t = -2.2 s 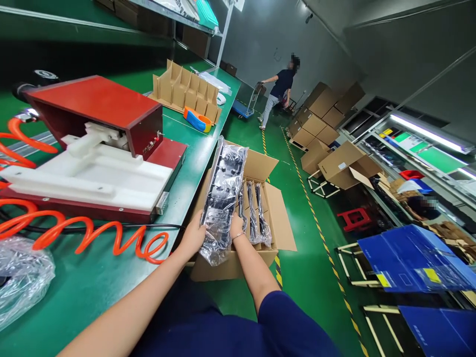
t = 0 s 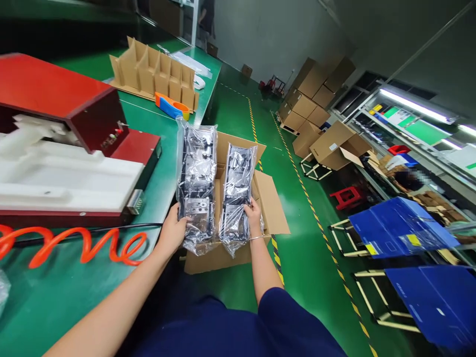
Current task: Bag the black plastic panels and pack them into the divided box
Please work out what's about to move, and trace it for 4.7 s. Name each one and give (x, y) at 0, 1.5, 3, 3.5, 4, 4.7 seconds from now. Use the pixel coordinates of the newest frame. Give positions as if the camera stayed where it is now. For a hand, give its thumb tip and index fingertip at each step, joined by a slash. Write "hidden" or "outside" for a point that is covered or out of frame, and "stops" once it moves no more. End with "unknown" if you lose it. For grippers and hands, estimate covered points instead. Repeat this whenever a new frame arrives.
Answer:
bagged black plastic panel: (197, 186) (197, 187) (208, 211) (211, 199) (207, 201) (207, 201)
bagged black plastic panel: (237, 194) (239, 197) hidden (223, 199) stops
bagged black plastic panel: (232, 194) (232, 194) (232, 194) (232, 194) (233, 199) (242, 197)
left hand: (189, 217)/(187, 202) (189, 219)/(188, 203) (201, 229)/(207, 217) (201, 220)/(200, 212) (203, 223)/(202, 214) (203, 224)/(201, 214)
right hand: (245, 206)/(245, 197) (247, 206)/(245, 198) (217, 199)/(212, 194) (214, 201)/(213, 188) (232, 203)/(232, 198) (248, 205)/(249, 195)

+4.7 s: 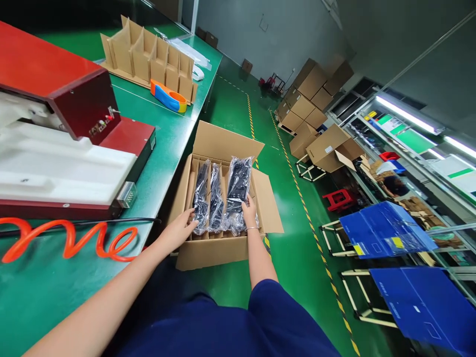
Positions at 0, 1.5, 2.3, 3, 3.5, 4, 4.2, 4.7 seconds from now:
bagged black plastic panel: (237, 194) (236, 195) (232, 198) (228, 200) stops
bagged black plastic panel: hidden hidden hidden (241, 196) (247, 193) (254, 192) stops
right hand: (243, 202)/(244, 192) (243, 208)/(243, 196) (242, 202)/(239, 189) (238, 209)/(239, 202) (252, 205)/(252, 194) (257, 210)/(259, 198) stops

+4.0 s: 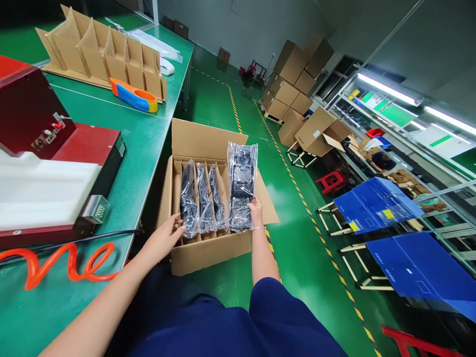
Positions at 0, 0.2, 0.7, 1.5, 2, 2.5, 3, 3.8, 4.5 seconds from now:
bagged black plastic panel: (241, 186) (242, 186) (240, 186) (232, 195) (228, 192) (230, 197) stops
bagged black plastic panel: (240, 194) (240, 194) (240, 194) (240, 194) (240, 194) (239, 191) (247, 188) (253, 187) (247, 195)
right hand: (248, 205)/(249, 192) (248, 205)/(249, 192) (248, 205)/(248, 192) (243, 201)/(238, 190) (227, 203)/(226, 197) (242, 204)/(240, 199) (256, 197)/(254, 187) (259, 202)/(260, 190) (253, 198)/(251, 188)

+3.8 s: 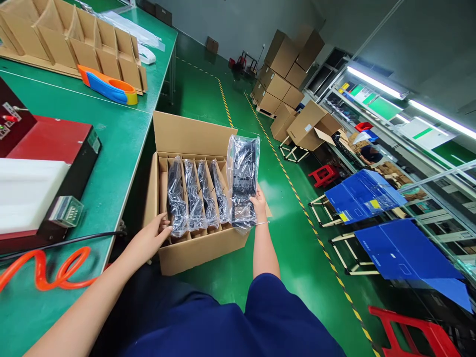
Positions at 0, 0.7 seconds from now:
right hand: (250, 197)/(252, 185) (245, 194)/(242, 183)

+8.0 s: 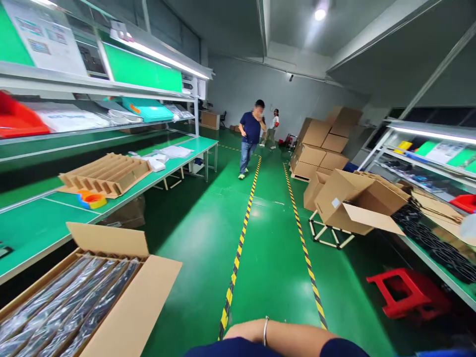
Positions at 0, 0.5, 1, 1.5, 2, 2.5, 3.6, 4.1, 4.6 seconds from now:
divided cardboard box: (78, 309) (78, 309) (78, 309) (74, 304) (65, 310) (40, 314) (58, 292) (23, 272) (46, 304)

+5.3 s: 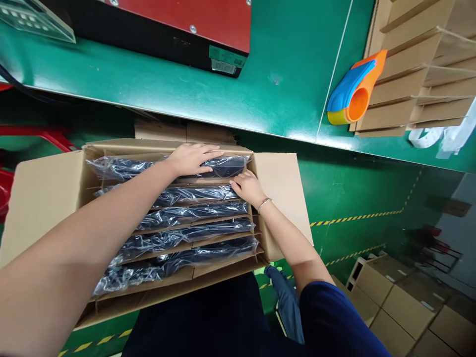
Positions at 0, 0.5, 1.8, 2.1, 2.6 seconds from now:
bagged black plastic panel: (171, 166) (164, 160) stops
bagged black plastic panel: (173, 194) (173, 194) (165, 180) stops
bagged black plastic panel: (177, 215) (177, 215) (177, 215) (177, 215) (165, 202)
left hand: (214, 167)/(223, 152) (216, 162)/(222, 144) (217, 203)/(227, 176) (216, 197)/(224, 173) (217, 207)/(224, 176)
right hand: (230, 182)/(234, 187) (238, 162)/(233, 157) (234, 176)/(229, 162) (233, 178)/(230, 160) (239, 214)/(227, 194)

